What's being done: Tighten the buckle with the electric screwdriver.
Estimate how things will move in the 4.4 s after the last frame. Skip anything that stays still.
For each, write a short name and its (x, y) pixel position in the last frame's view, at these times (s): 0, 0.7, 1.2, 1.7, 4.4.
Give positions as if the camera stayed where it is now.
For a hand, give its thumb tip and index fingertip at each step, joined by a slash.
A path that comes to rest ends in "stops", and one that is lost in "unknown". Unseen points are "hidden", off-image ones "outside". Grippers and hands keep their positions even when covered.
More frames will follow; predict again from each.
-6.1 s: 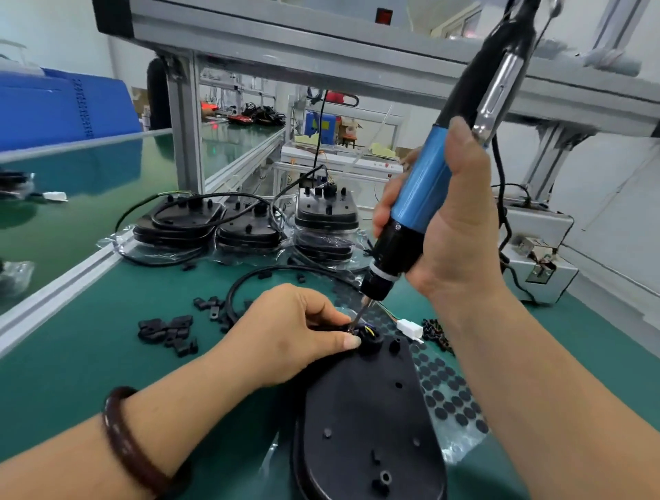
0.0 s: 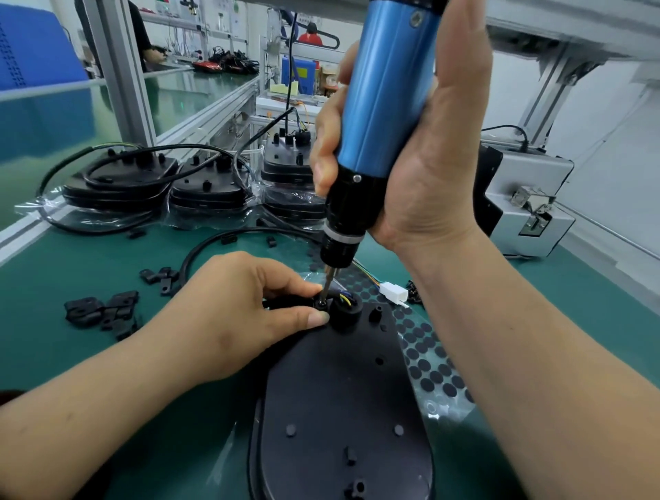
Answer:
blue and black electric screwdriver: hidden hidden (372, 97) (380, 100) (391, 84)
black oval base with cable: (342, 407) (343, 409) (340, 410) (339, 404) (332, 417)
left hand: (334, 326)/(330, 310) (333, 326)/(329, 306) (333, 325)/(332, 290) (333, 320)/(329, 282) (333, 326)/(327, 294)

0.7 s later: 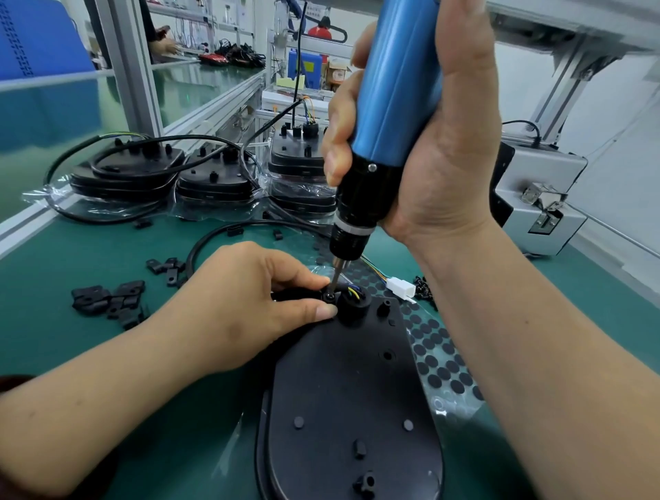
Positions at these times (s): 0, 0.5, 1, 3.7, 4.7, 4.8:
blue and black electric screwdriver: hidden (391, 81) (398, 85) (410, 69) (400, 77) (397, 77)
black oval base with cable: (351, 402) (347, 403) (346, 397) (340, 410) (358, 403) (344, 408)
left hand: (343, 319)/(338, 298) (341, 317)/(341, 282) (341, 312)/(339, 274) (341, 318)/(336, 287) (340, 314)/(340, 276) (341, 317)/(340, 285)

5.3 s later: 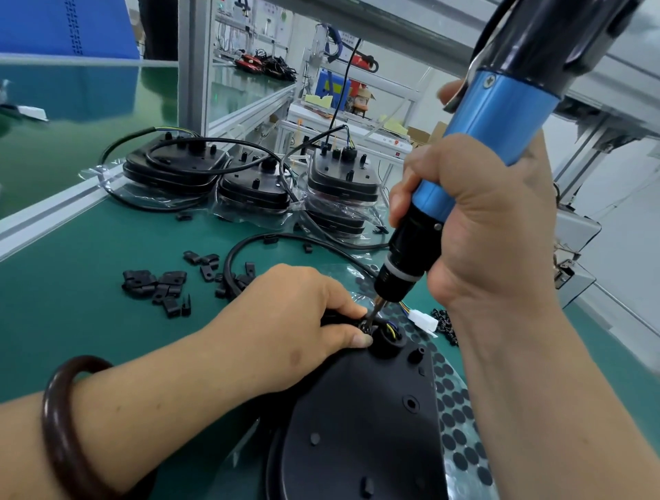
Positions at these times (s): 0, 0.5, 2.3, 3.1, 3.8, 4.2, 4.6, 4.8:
blue and black electric screwdriver: (483, 146) (490, 148) (579, 266) (608, 270) outside (655, 256) (583, 280) (582, 281)
black oval base with cable: (359, 423) (374, 422) (519, 407) stops
left hand: (377, 340)/(377, 309) (375, 336)/(372, 304) (379, 270)/(382, 236) (605, 124)/(612, 122) outside (494, 210)/(543, 208) (379, 293)/(410, 281) (408, 363)/(414, 293)
right hand: (408, 164)/(432, 116) (410, 165)/(441, 140) (534, 249)/(545, 243) (568, 255)/(560, 243) outside/(573, 230) (642, 230)/(611, 225) (565, 242)/(585, 237) (560, 248)/(563, 254)

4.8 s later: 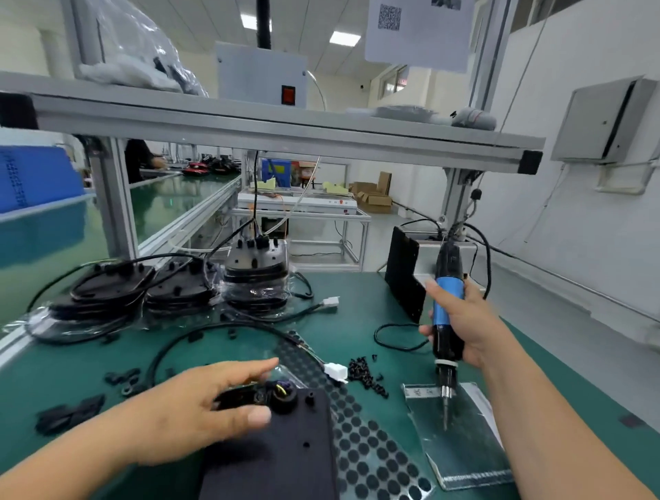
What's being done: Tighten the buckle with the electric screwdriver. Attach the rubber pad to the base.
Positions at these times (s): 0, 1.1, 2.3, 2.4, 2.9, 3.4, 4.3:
blue and black electric screwdriver: (449, 302) (462, 306) (475, 310) stops
black oval base with cable: (268, 464) (272, 479) (275, 460) stops
clear sheet of black rubber pads: (353, 425) (353, 425) (343, 418) (342, 417) (338, 421) stops
left hand: (268, 426)/(289, 359) (266, 403)/(267, 385) (267, 334)/(274, 335) (278, 342)/(280, 336) (279, 347)/(280, 320) (284, 342)/(288, 310) (280, 338)/(290, 299)
right hand: (424, 280)/(438, 281) (463, 273)/(473, 305) (306, 348)/(293, 338) (304, 344)/(288, 331) (295, 334)/(290, 347) (299, 329)/(292, 340) (306, 329)/(300, 343)

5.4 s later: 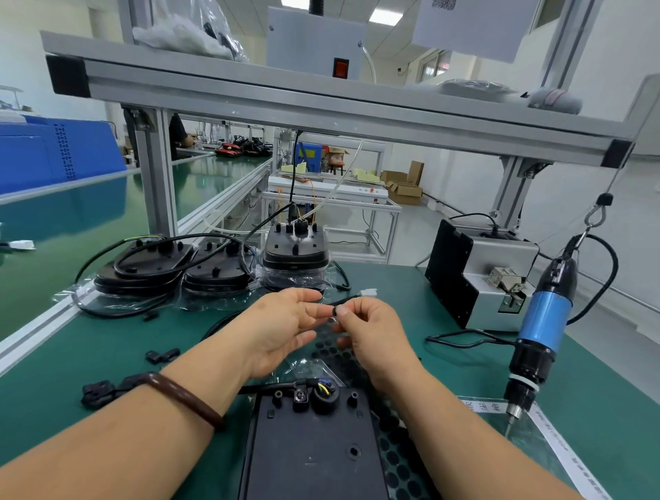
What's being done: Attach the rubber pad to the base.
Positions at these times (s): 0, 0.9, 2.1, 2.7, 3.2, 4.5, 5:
black oval base with cable: (315, 460) (333, 493) outside outside outside (311, 497) (310, 491)
small round black rubber pad: (335, 310) (358, 443) (351, 445) hidden hidden hidden hidden
left hand: (306, 330)/(322, 298) (316, 444)/(335, 410) (321, 474)/(321, 477) (311, 454)/(329, 445) outside/(330, 495) (171, 314)/(199, 300) (198, 312)/(203, 320)
right hand: (337, 307)/(335, 319) (358, 441)/(363, 454) (355, 442)/(357, 452) (368, 370)/(365, 400) (383, 432)/(346, 431) (368, 442)/(356, 449) (361, 448)/(359, 452)

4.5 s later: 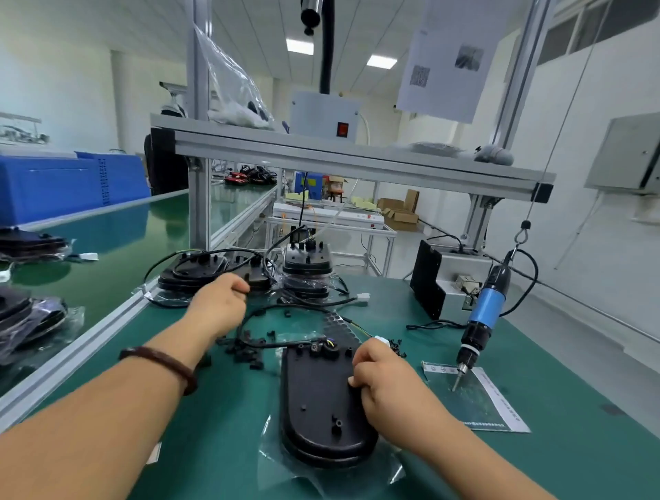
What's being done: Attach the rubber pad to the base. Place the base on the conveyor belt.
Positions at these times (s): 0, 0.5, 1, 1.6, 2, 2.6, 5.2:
black oval base with cable: (325, 402) (325, 395) (325, 396) (325, 396) (326, 398) (318, 375) outside
left hand: (230, 297)/(247, 289) (241, 301)/(244, 307) (321, 288)/(337, 279) (322, 311)/(341, 270) (263, 345)/(277, 339) (268, 353)/(273, 331) outside
right hand: (360, 371)/(353, 379) (356, 374)/(355, 382) (364, 298)/(351, 316) (374, 309)/(360, 295) (355, 354)/(348, 346) (363, 363)/(350, 337) (117, 260)/(110, 262)

